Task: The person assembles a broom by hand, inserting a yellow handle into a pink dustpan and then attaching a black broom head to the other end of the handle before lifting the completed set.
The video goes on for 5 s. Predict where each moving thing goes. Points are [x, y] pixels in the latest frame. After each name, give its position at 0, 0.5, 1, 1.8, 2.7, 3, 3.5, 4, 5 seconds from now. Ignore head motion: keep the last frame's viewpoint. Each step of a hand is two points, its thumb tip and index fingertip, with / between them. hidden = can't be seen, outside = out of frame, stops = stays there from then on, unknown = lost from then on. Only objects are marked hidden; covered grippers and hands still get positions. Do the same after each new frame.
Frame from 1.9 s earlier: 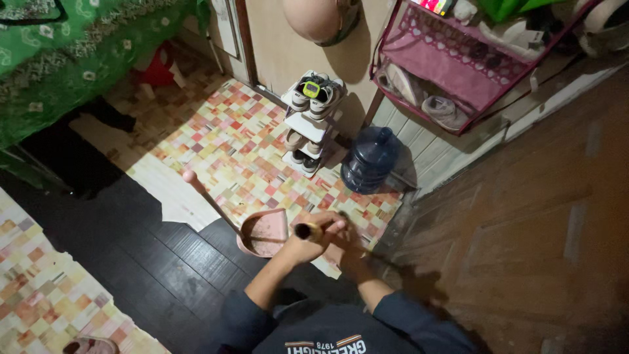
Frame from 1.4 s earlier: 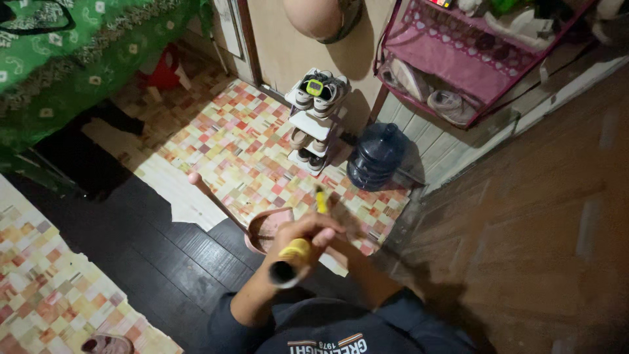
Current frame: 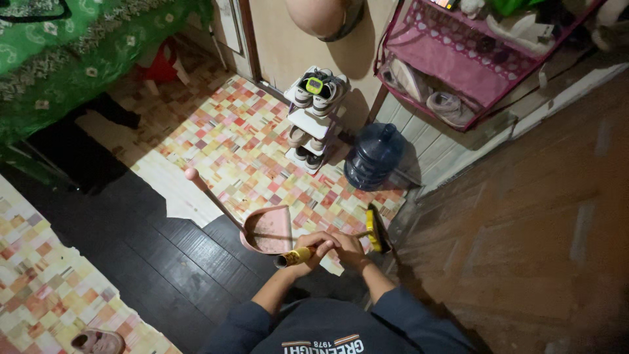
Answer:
yellow-handled broom with black bristles: [332, 246] [309, 231] [307, 234] [325, 241] [328, 237] [330, 247] [326, 241] [327, 233] [319, 246]
left hand: [332, 242]/[337, 245] [335, 225]/[340, 227] [324, 227]/[330, 228] [328, 233]/[332, 235] [335, 224]/[339, 228] [344, 242]/[348, 245] [351, 243]/[358, 236] [331, 224]/[337, 226] [348, 245]/[351, 245]
right hand: [326, 240]/[326, 240] [310, 235]/[305, 231] [300, 217]/[293, 216] [319, 241]/[319, 227] [330, 231]/[324, 226] [332, 243]/[331, 237] [311, 232]/[296, 237] [328, 226]/[329, 224] [309, 246]/[296, 248]

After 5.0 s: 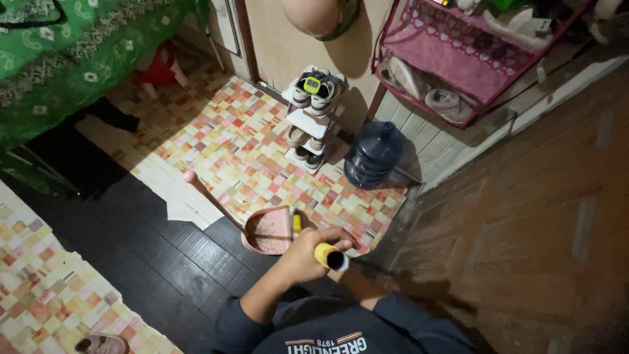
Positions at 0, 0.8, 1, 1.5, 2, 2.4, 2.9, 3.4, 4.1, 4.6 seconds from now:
yellow-handled broom with black bristles: [318, 247] [338, 251] [323, 238] [303, 239] [333, 249] [309, 246] [297, 254] [332, 253] [316, 245] [314, 252]
left hand: [347, 245]/[350, 245] [353, 248]/[357, 251] [342, 234]/[347, 240] [332, 238]/[340, 240] [344, 245]/[345, 249] [328, 242]/[330, 249] [325, 257]/[326, 258] [340, 250]/[343, 255] [334, 244]/[336, 247] [346, 258]/[342, 257]
right hand: [309, 247]/[296, 249] [330, 236]/[328, 232] [322, 234]/[320, 230] [329, 238]/[329, 235] [333, 240]/[333, 234] [319, 240]/[319, 234] [303, 251]/[299, 240] [329, 246]/[333, 245] [328, 242]/[322, 235] [320, 243]/[309, 224]

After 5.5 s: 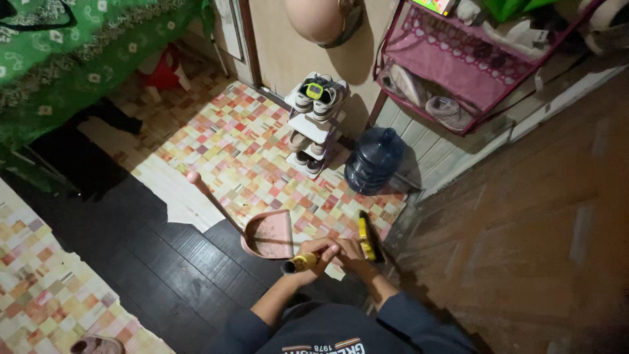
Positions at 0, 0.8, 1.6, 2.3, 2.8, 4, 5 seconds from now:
yellow-handled broom with black bristles: [327, 254] [299, 243] [301, 259] [333, 259] [321, 250] [322, 241] [345, 258]
left hand: [336, 248]/[339, 251] [317, 249]/[323, 242] [320, 257]/[323, 263] [332, 266]/[335, 271] [338, 250]/[337, 257] [346, 242]/[346, 250] [354, 257]/[358, 264]
right hand: [325, 253]/[327, 245] [302, 234]/[305, 235] [302, 257]/[299, 250] [332, 251]/[335, 255] [320, 242]/[318, 234] [322, 245]/[324, 228] [337, 257]/[340, 233]

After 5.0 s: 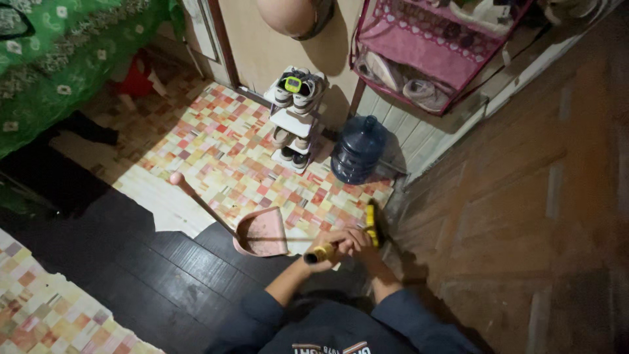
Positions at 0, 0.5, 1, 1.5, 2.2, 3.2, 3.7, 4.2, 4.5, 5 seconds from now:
yellow-handled broom with black bristles: [340, 245] [321, 234] [314, 237] [334, 238] [331, 244] [337, 240] [327, 235] [310, 230] [337, 240] [323, 234]
left hand: [349, 242]/[354, 249] [339, 228]/[344, 235] [343, 243]/[348, 238] [342, 234]/[350, 238] [361, 239]/[362, 243] [348, 235]/[355, 241] [358, 226]/[358, 232] [328, 217]/[336, 220] [349, 236]/[353, 240] [349, 226]/[351, 232]
right hand: [333, 245]/[333, 221] [321, 242]/[322, 223] [314, 228]/[309, 224] [336, 232]/[335, 226] [328, 233]/[315, 230] [334, 231]/[330, 222] [325, 228]/[308, 230] [319, 226]/[318, 221] [336, 230]/[329, 219] [324, 222]/[312, 221]

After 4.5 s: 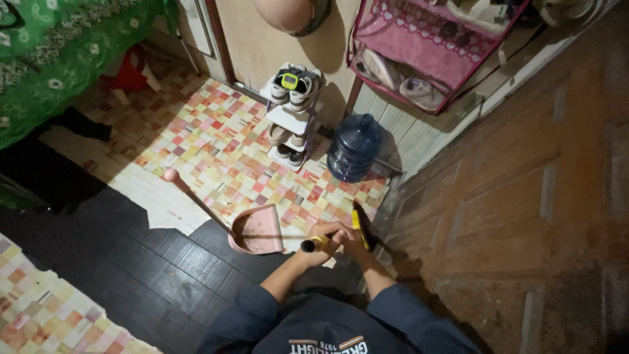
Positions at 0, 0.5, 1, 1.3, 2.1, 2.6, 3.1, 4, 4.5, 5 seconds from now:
yellow-handled broom with black bristles: [332, 237] [318, 231] [304, 227] [325, 235] [326, 244] [319, 229] [320, 232] [319, 230] [320, 234] [329, 233]
left hand: [344, 233]/[348, 238] [344, 223]/[346, 229] [326, 247]/[332, 220] [330, 223]/[335, 227] [358, 241]/[355, 243] [327, 219]/[331, 224] [339, 222]/[345, 229] [326, 218]/[328, 229] [333, 224]/[336, 231] [352, 236]/[357, 227]
right hand: [330, 227]/[324, 217] [318, 219]/[307, 219] [320, 219]/[318, 211] [322, 220]/[322, 212] [341, 223]/[318, 216] [320, 223]/[321, 217] [315, 229]/[319, 219] [325, 233]/[327, 219] [322, 240]/[321, 225] [297, 228]/[301, 226]

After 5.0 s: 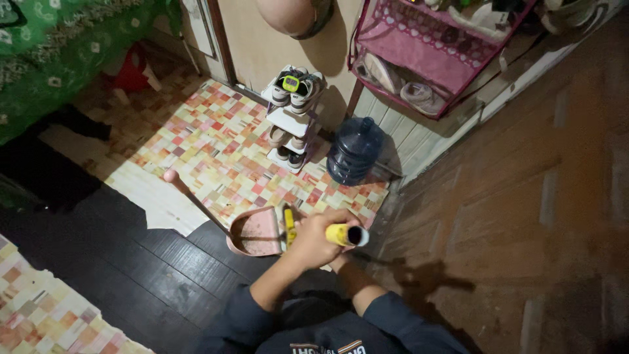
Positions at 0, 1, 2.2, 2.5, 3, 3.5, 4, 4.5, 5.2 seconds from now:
yellow-handled broom with black bristles: [328, 232] [325, 233] [332, 235] [330, 238] [316, 228] [315, 241] [330, 240] [323, 239] [310, 240]
left hand: [351, 236]/[357, 227] [340, 220]/[344, 226] [344, 228]/[346, 235] [345, 232]/[346, 238] [337, 221]/[341, 227] [348, 241]/[346, 242] [340, 238]/[341, 245] [333, 238]/[334, 243] [342, 236]/[343, 241]
right hand: [296, 227]/[300, 225] [325, 225]/[324, 215] [330, 227]/[328, 214] [333, 229]/[321, 223] [312, 226]/[318, 222] [311, 228]/[302, 226] [325, 234]/[328, 222] [324, 238]/[321, 223] [295, 235]/[291, 235]

